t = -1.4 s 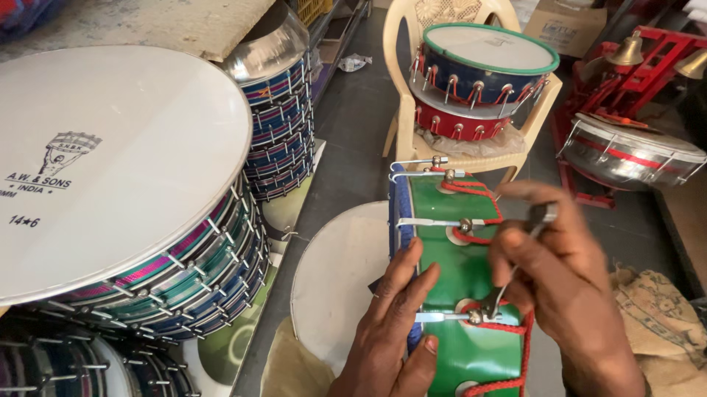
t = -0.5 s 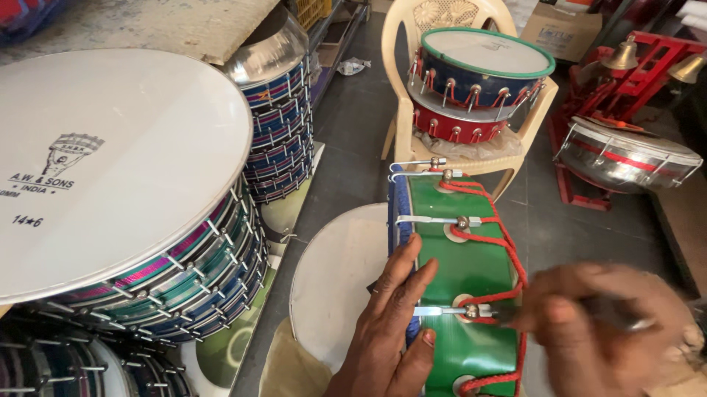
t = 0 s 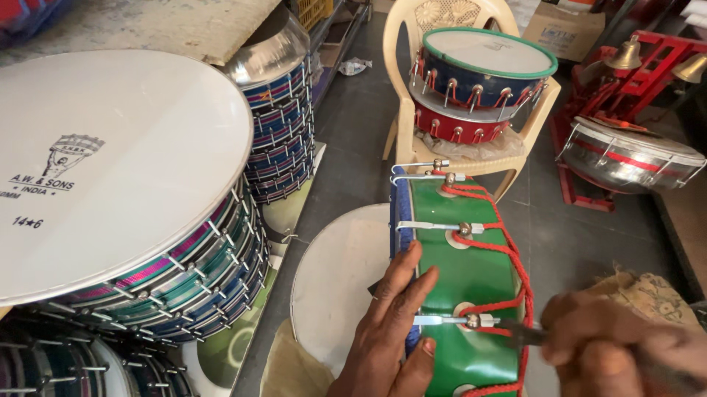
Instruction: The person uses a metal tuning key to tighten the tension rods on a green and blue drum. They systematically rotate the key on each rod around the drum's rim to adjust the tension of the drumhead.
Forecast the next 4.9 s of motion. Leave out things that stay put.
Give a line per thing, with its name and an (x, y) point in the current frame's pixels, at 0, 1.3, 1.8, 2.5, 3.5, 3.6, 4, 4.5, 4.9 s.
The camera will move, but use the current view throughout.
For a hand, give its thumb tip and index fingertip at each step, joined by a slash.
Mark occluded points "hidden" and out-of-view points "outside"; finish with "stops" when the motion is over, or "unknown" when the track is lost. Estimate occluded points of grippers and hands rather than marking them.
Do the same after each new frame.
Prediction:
green drum with blue rim and red rope: (464, 285) (446, 299) (453, 302) (455, 290) (436, 260) (438, 256) (437, 256) (428, 253) (431, 254)
metal wrench (tuning key): (591, 347) (577, 249) (481, 218) (518, 254) (522, 231) (539, 249) (570, 278) (513, 322) (501, 326)
left hand: (431, 333)/(428, 274) (374, 366)/(352, 287) (405, 365)/(388, 296) (449, 362)/(432, 299) (405, 275)/(397, 204) (406, 274)/(399, 202) (412, 271)/(410, 203) (405, 276)/(403, 203) (405, 276)/(404, 204)
right hand: (573, 326)/(605, 291) (552, 243)/(536, 233) (451, 235)/(460, 222) (480, 257)/(481, 228) (508, 227)/(477, 210) (521, 239)/(508, 211) (570, 241)/(560, 216) (521, 337)/(535, 331) (505, 360)/(498, 343)

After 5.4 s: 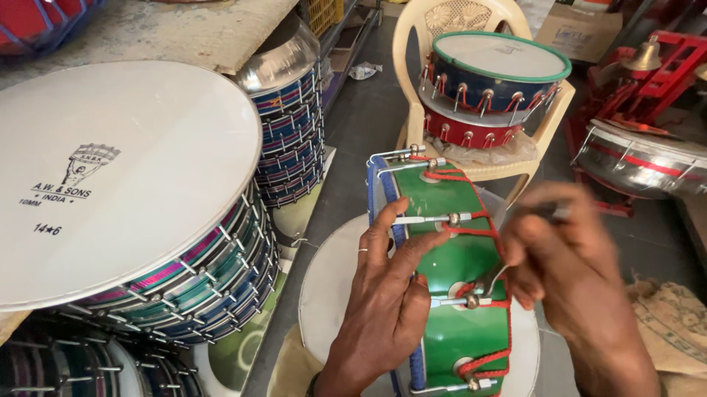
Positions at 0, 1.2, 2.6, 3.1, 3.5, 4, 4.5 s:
metal wrench (tuning key): (517, 254) (525, 330) (488, 258) (520, 293) (498, 258) (523, 278) (575, 305)
left hand: (413, 284)/(441, 235) (412, 290)/(433, 280) (412, 286)/(432, 275) (414, 289)/(436, 279) (414, 291)/(435, 279) (413, 291)/(435, 278) (418, 297)/(439, 286)
right hand: (533, 224)/(527, 212) (549, 314)/(546, 305) (487, 220)/(473, 207) (528, 283)/(527, 261) (504, 227)/(491, 203) (533, 261)/(539, 240) (580, 292)/(608, 268)

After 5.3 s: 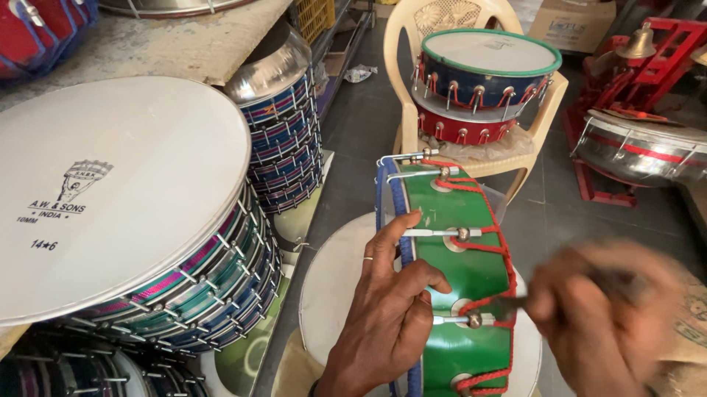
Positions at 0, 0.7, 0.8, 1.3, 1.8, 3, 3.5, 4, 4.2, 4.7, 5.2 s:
green drum with blue rim and red rope: (451, 278) (451, 282) (446, 284) (443, 290) (452, 302) stops
metal wrench (tuning key): (558, 296) (530, 326) (524, 325) (549, 344) (508, 383) (544, 333) outside (516, 305) (596, 355) (547, 331) (542, 388)
left hand: (419, 303)/(441, 291) (419, 302)/(439, 289) (414, 305)/(432, 291) (418, 376)/(423, 374) (447, 389)/(444, 374) (454, 392)/(442, 364) (431, 383)/(419, 384) outside/(432, 392) outside outside outside
right hand: (573, 287)/(585, 254) (533, 331)/(538, 313) (530, 330)/(525, 310) (580, 325)/(577, 298) (542, 347)/(540, 321) (548, 310)/(543, 284) (574, 327)/(576, 282) (522, 269)/(504, 244) (573, 299)/(560, 265) (549, 308)/(546, 279) (551, 349)/(540, 325)

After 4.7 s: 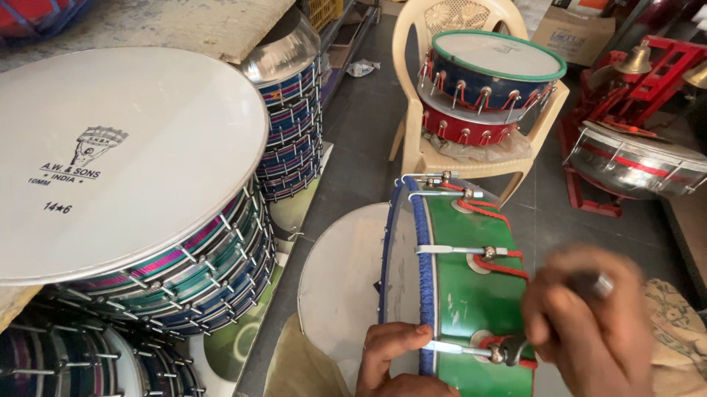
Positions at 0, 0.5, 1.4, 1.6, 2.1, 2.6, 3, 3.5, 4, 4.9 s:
metal wrench (tuning key): (552, 320) (543, 374) (548, 373) (528, 312) (526, 376) (547, 296) (575, 371) (616, 342) (608, 381) (565, 336)
left hand: (455, 391)/(445, 391) (452, 388)/(441, 391) (445, 392)/(440, 394) (449, 390)/(440, 393) (436, 387)/(412, 347) (450, 387)/(440, 390) (447, 390)/(442, 389) (445, 396)/(433, 396) (425, 395)/(405, 358) outside/(435, 396)
right hand: (556, 297)/(554, 269) (554, 338)/(545, 315) (569, 325)/(566, 301) (530, 277)/(521, 262) (559, 319)/(558, 283) (563, 276)/(554, 243) (582, 358)/(586, 328) (614, 328)/(624, 283) (618, 364)/(618, 333) (567, 323)/(564, 298)

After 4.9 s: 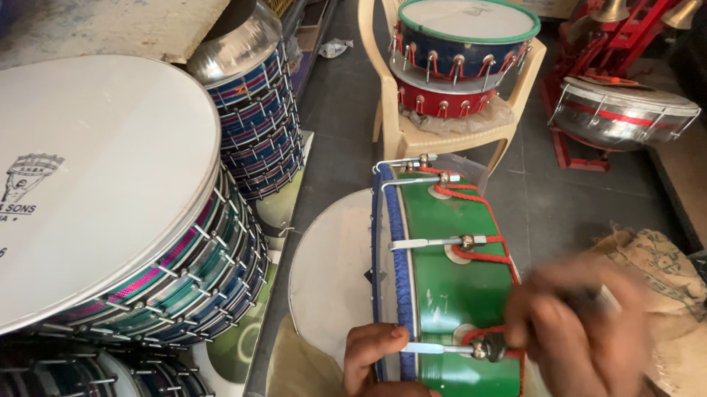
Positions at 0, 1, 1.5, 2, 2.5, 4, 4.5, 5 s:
green drum with blue rim and red rope: (447, 280) (449, 284) (447, 286) (454, 298) (438, 288) (342, 304) (373, 286) (439, 276)
metal wrench (tuning key): (544, 322) (541, 293) (545, 327) (513, 287) (568, 259) hidden hidden hidden
left hand: (441, 392)/(425, 393) (443, 388)/(429, 387) (441, 391)/(429, 391) (409, 286)/(412, 239) (387, 297)/(396, 257) (250, 338)/(244, 304) (312, 341)/(311, 325) (387, 326)/(402, 317)
right hand: (545, 308)/(540, 282) (552, 282)/(546, 247) (547, 315)/(556, 278) (518, 252)/(503, 217) (613, 230)/(590, 199) (420, 320)/(412, 313) (416, 296)/(409, 295) (458, 267)/(458, 264)

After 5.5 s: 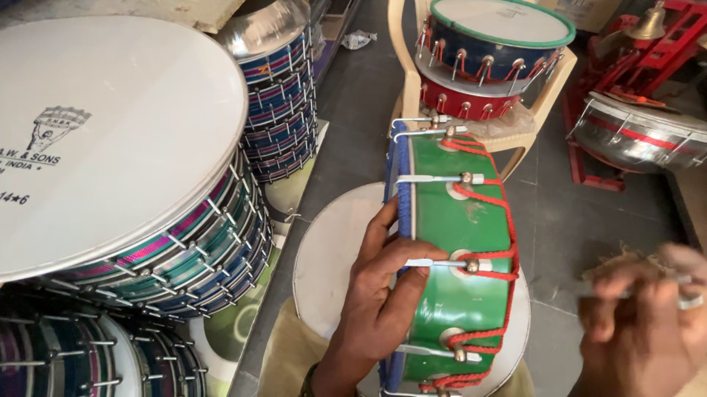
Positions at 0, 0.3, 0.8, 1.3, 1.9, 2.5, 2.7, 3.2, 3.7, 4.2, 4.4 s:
green drum with blue rim and red rope: (453, 254) (453, 249) (455, 246) (462, 256) (460, 268) stops
metal wrench (tuning key): (652, 300) (554, 381) (513, 375) (539, 345) (532, 335) (587, 325) (531, 352) (579, 323) (522, 292) (544, 340) (520, 284)
left hand: (419, 271)/(440, 259) (422, 266)/(445, 253) (427, 264)/(448, 249) (428, 259)/(449, 243) (438, 304)/(446, 291) (438, 323)/(443, 313) (439, 324)/(443, 314) (439, 340)/(440, 325) (437, 335)/(442, 322) (436, 331)/(442, 320) (436, 329)/(441, 319)
right hand: (667, 289)/(667, 270) (621, 374)/(596, 353) (538, 373)/(535, 359) (549, 349)/(554, 322) (566, 366)/(565, 355) (590, 311)/(582, 302) (559, 328)/(553, 317) (608, 309)/(607, 289) (555, 254)/(547, 236) (563, 328)/(566, 310) (556, 257)/(549, 237)

